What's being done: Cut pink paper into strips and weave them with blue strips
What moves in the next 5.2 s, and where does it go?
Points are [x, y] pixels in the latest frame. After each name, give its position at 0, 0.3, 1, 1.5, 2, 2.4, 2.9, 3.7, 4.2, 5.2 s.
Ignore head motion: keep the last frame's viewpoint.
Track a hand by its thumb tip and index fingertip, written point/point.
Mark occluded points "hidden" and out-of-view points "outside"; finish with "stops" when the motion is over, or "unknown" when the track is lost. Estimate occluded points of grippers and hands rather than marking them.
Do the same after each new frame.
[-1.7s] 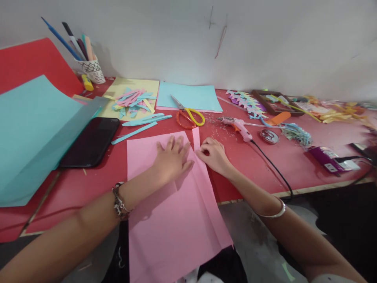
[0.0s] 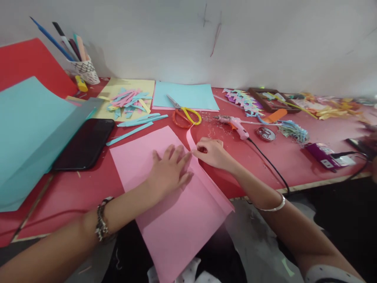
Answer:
long pink paper strip: [203, 171] [204, 171] [204, 169] [204, 167] [203, 163] [204, 161] [202, 155] [189, 150] [190, 147] [195, 144]
left hand: [189, 171]/[189, 153] [189, 172]/[191, 153] [193, 176]/[193, 157] [193, 176]/[194, 158] [191, 174]/[192, 156] [190, 172]/[189, 155] [188, 171]/[187, 154] [191, 171]/[193, 160] [194, 174]/[194, 159] [194, 174]/[200, 161]
right hand: [193, 149]/[199, 156] [194, 153]/[203, 161] [197, 158]/[205, 165] [198, 158]/[207, 164] [201, 160]/[208, 166] [200, 162]/[209, 168] [205, 159]/[210, 165] [198, 151]/[206, 158] [197, 152]/[209, 155] [201, 154]/[214, 158]

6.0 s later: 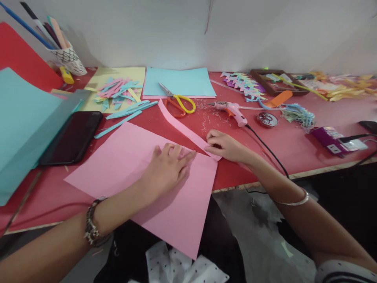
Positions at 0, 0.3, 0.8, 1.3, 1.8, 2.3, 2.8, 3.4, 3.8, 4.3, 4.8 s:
pink paper sheet: [153, 179] [153, 179] [153, 179] [146, 186] [147, 188] [147, 187] [146, 187] [149, 182] [143, 163] [149, 169] [171, 159]
long pink paper strip: [186, 131] [188, 129] [193, 119] [191, 109] [173, 89] [184, 89] [169, 88] stops
left hand: [186, 164]/[193, 152] [187, 164]/[193, 151] [186, 165]/[193, 151] [182, 180]/[192, 168] [176, 191]/[191, 177] [176, 192]/[190, 177] [176, 192]/[190, 177] [169, 209]/[188, 190] [174, 210]/[177, 178] [157, 209]/[168, 182] [139, 195]/[164, 185]
right hand: [204, 148]/[213, 153] [206, 151]/[215, 154] [215, 146]/[222, 152] [221, 129]/[217, 134] [183, 92]/[177, 95] [190, 107]/[186, 99] [173, 118]/[169, 109] [190, 168]/[173, 156] [180, 184]/[179, 163] [175, 200]/[179, 176] [195, 180]/[186, 177]

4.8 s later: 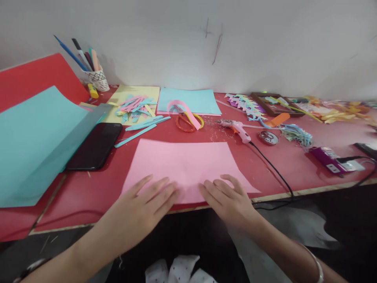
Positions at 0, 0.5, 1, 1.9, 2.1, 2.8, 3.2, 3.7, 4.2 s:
pink paper sheet: [186, 170] [193, 157] [193, 154] [193, 154] [193, 153] [191, 154] [192, 154] [194, 154] [195, 154]
left hand: [160, 202]/[178, 194] [166, 182]/[177, 181] [174, 181]/[180, 181] [168, 177]/[163, 184] [168, 175]/[164, 182] [154, 180]/[148, 187] [171, 183]/[177, 178] [178, 183]/[178, 184] [193, 174]/[187, 180]
right hand: [208, 191]/[198, 188] [191, 184]/[184, 183] [194, 179]/[193, 183] [185, 176]/[192, 182] [186, 175]/[192, 182] [187, 174]/[191, 182] [187, 175]/[190, 181] [201, 176]/[203, 181] [205, 172]/[210, 178]

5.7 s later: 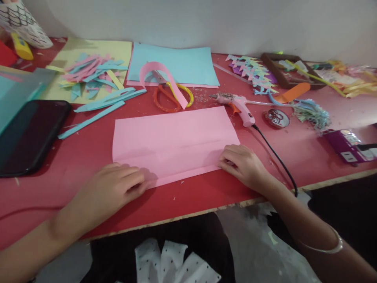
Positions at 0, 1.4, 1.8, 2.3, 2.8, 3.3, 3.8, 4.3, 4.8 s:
left hand: [148, 181]/[141, 189] [125, 193]/[123, 195] [123, 189]/[122, 193] [122, 188]/[118, 191] [108, 189]/[119, 183] [123, 213]/[140, 191] [91, 210]/[113, 199] [146, 219]/[157, 189] [142, 219]/[156, 188]
right hand: [217, 159]/[225, 168] [180, 184]/[184, 179] [147, 180]/[155, 186] [143, 180]/[154, 185] [143, 181]/[152, 183] [143, 180]/[151, 182] [150, 182]/[158, 182] [166, 178]/[174, 180] [188, 170]/[196, 175]

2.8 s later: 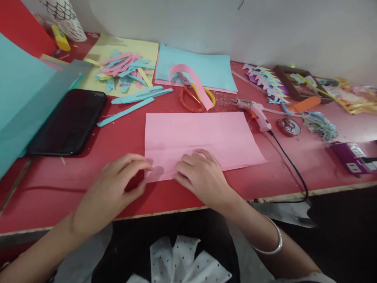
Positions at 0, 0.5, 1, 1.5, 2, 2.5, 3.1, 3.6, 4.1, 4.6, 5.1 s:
pink paper sheet: [199, 143] [201, 143] [200, 144] [200, 143] [201, 143] [201, 143] [201, 143] [203, 143] [203, 145] [187, 148] [185, 147]
left hand: [145, 176]/[152, 171] [163, 197]/[170, 180] [131, 193]/[146, 186] [176, 206]/[185, 180] [177, 205]/[185, 179] [195, 211]/[196, 174] [206, 215]/[206, 174] [180, 216]/[181, 178] [137, 211]/[150, 183] [191, 174]/[189, 175] [195, 173]/[182, 182]
right hand: [173, 172]/[177, 175] [172, 171]/[177, 174] [180, 174]/[183, 174] [194, 171]/[198, 174] [214, 166]/[218, 171] [213, 164]/[219, 171] [212, 165]/[217, 171] [213, 165]/[219, 171] [213, 165]/[220, 172] [206, 174]/[211, 177] [229, 167]/[236, 175]

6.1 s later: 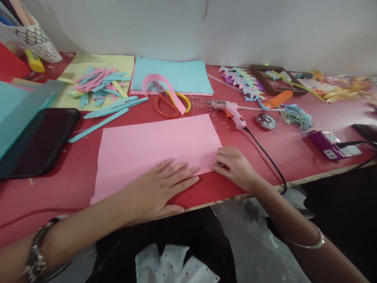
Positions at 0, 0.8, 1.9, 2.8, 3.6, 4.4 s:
pink paper sheet: [160, 152] [158, 152] [159, 152] [156, 150] [156, 150] [145, 159]
left hand: [184, 205]/[197, 177] [187, 211]/[199, 175] [162, 221]/[181, 178] [139, 221]/[161, 183] [121, 183]/[148, 177] [120, 175]/[119, 182]
right hand: [208, 163]/[219, 170] [210, 161]/[218, 169] [187, 175]/[188, 163] [218, 163]/[218, 161] [170, 181]/[168, 176] [165, 161]/[168, 170]

